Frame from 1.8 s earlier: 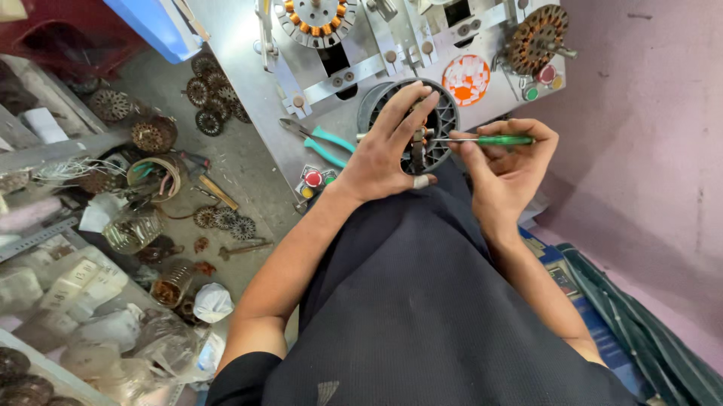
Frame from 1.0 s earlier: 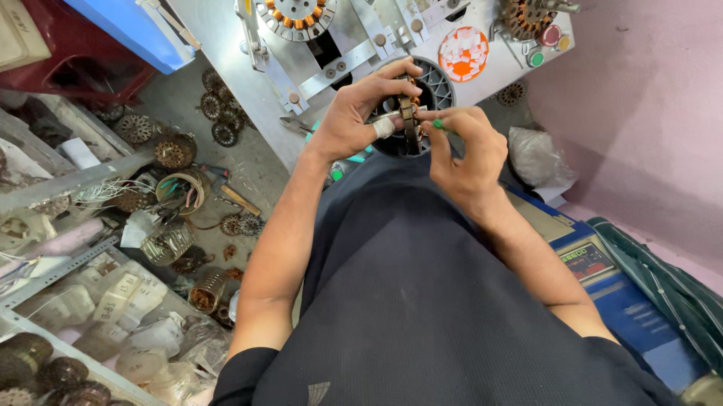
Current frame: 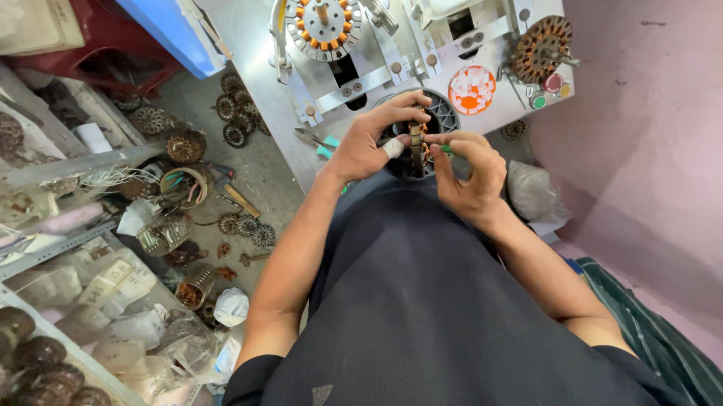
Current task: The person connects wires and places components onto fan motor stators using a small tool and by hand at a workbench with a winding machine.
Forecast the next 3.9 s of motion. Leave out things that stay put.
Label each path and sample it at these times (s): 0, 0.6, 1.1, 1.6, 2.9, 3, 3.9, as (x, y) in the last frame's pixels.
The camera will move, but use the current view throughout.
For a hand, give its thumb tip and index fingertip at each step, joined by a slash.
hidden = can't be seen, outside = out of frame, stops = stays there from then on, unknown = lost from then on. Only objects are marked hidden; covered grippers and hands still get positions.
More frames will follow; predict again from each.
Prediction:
green-handled screwdriver: (444, 148) (491, 80) (483, 78) (535, 111) (468, 159) (468, 159) (451, 143)
copper-wound stator with long shaft: (416, 140) (435, 134) (438, 131) (428, 117) (417, 151) stops
small white insulation piece: hidden hidden hidden (495, 119) (428, 151) (427, 152) hidden
left hand: (406, 144)/(424, 119) (407, 145)/(426, 115) (411, 147)/(429, 110) (496, 132)/(491, 108) (411, 165)/(416, 136) (412, 164)/(414, 136) (406, 160)/(412, 138)
right hand: (434, 147)/(456, 144) (482, 84)/(482, 78) (476, 82)/(478, 77) (506, 116)/(509, 104) (437, 151)/(435, 145) (433, 153)/(434, 147) (432, 155)/(426, 145)

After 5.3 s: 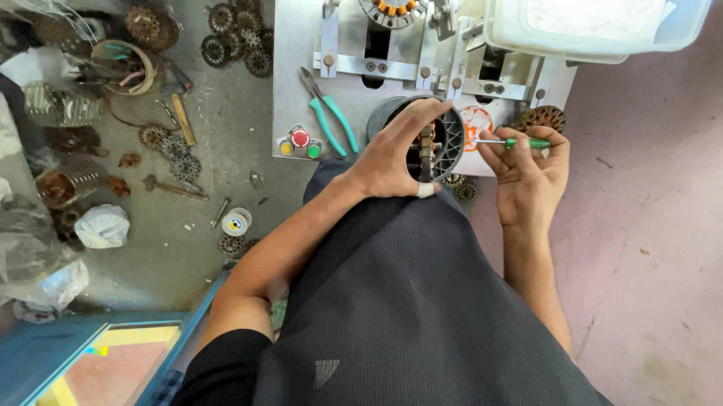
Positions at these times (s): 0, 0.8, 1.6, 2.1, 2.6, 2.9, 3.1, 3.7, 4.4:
green-handled screwdriver: (514, 142) (450, 190) (476, 160) (477, 141) (536, 148) (483, 145) (487, 151) (505, 177) (478, 188)
copper-wound stator with long shaft: (427, 147) (435, 149) (437, 156) (434, 159) (439, 154) (439, 154) (442, 151) (445, 143) (449, 133)
small white insulation piece: hidden hidden hidden hidden hidden hidden hidden (480, 158) (450, 186)
left hand: (435, 188)/(448, 105) (417, 158)/(448, 133) (424, 162)/(448, 140) (422, 156)/(445, 141) (421, 153)/(449, 134) (417, 151)/(445, 132) (421, 148)/(444, 130) (482, 164)/(489, 148) (442, 178)/(454, 167)
right hand: (522, 139)/(536, 129) (439, 189)/(451, 199) (463, 159)/(495, 154) (462, 153)/(491, 129) (543, 125)/(543, 119) (476, 144)/(480, 140) (472, 137)/(477, 138) (486, 164)/(486, 157) (456, 177)/(461, 174)

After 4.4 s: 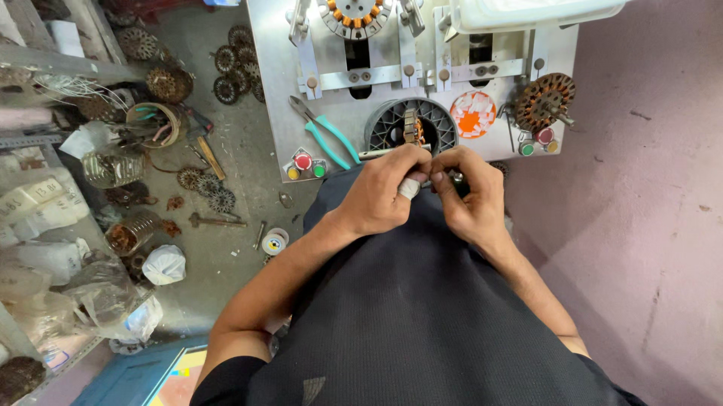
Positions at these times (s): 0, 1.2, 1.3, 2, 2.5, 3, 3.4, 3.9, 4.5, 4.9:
green-handled screwdriver: (458, 178) (433, 177) (430, 177) (431, 165) (445, 137) (436, 145) (478, 125) hidden hidden hidden
copper-wound stator with long shaft: (412, 131) (411, 154) (410, 154) (409, 157) (406, 157) (405, 157) (417, 152) (423, 165) stops
small white insulation piece: (427, 182) (418, 153) (414, 153) hidden hidden hidden hidden hidden hidden hidden
left hand: (416, 176)/(424, 163) (400, 157)/(415, 135) (401, 157)/(414, 137) (399, 157)/(411, 136) (401, 163)/(410, 135) (387, 165)/(400, 128) (423, 187)/(426, 110) (363, 79)/(340, 56) outside outside
right hand: (435, 171)/(436, 167) (419, 163)/(418, 156) (418, 164)/(418, 155) (417, 162)/(417, 151) (419, 160)/(419, 148) (415, 166)/(419, 154) (468, 132)/(465, 103) (429, 124)/(432, 104) (475, 138)/(479, 132) (476, 199)/(481, 195)

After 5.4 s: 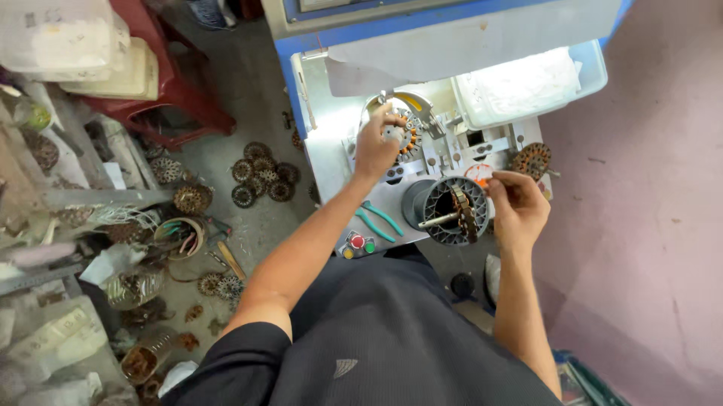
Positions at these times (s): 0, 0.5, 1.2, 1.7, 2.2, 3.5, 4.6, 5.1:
left hand: (397, 132)/(389, 101) (407, 168)/(393, 144) (465, 198)/(467, 178) (480, 188)/(475, 171) (480, 186)/(478, 178) (430, 154)/(433, 148) (410, 153)/(409, 147) (406, 158)/(403, 149)
right hand: (493, 181)/(495, 175) (391, 94)/(383, 89) (461, 159)/(450, 155) (502, 176)/(491, 175) (472, 148)/(463, 151) (454, 174)/(454, 170) (438, 162)/(439, 170) (439, 158)/(440, 165)

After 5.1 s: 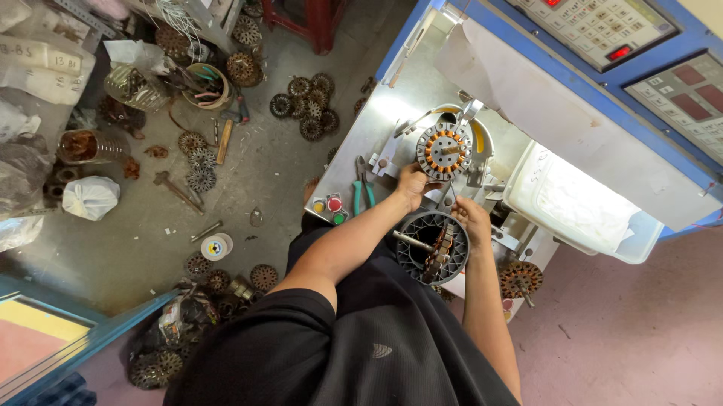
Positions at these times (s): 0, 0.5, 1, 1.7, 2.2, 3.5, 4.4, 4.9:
green-handled screwdriver: (454, 197) (456, 198) hidden hidden hidden (465, 232) hidden hidden
silver stator with orange copper coils: (444, 151) (444, 151) (444, 151) (455, 112) (464, 97) (516, 271) (513, 187) (513, 187)
left hand: (436, 171)/(441, 162) (438, 180)/(442, 166) (427, 179)/(422, 162) (422, 189)/(426, 178) (416, 196)/(430, 183) (403, 345)/(417, 344) (292, 245)/(298, 236) (227, 144)/(229, 139)
right hand: (460, 195)/(455, 200) (458, 193)/(456, 197) (455, 231)/(453, 230) (460, 115)/(481, 109) (471, 97)/(472, 104) (505, 265)/(504, 263) (499, 265)/(524, 267) (365, 154)/(373, 152)

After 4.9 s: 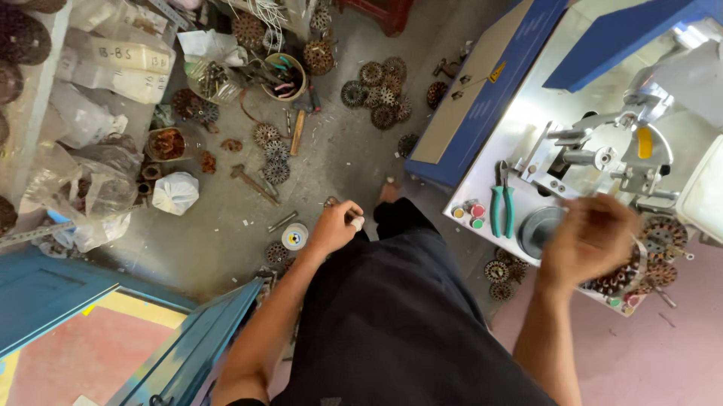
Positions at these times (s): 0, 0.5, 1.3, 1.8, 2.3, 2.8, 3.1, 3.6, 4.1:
unwound stator with shaft: (383, 117) (383, 117) (350, 157) (426, 141) (543, 134) (525, 122) (511, 95) (509, 103) (510, 105)
left hand: (362, 220)/(361, 213) (398, 203)/(370, 183) (394, 197)/(374, 182) (386, 192)/(367, 170) outside outside (634, 116)/(613, 76) (609, 111)/(615, 68) (598, 108)/(570, 82)
right hand: (569, 203)/(581, 199) (358, 136)/(363, 143) (342, 146)/(339, 150) (450, 163)/(437, 165) outside outside (669, 133)/(645, 124) (616, 122)/(592, 110) (620, 126)/(600, 114)

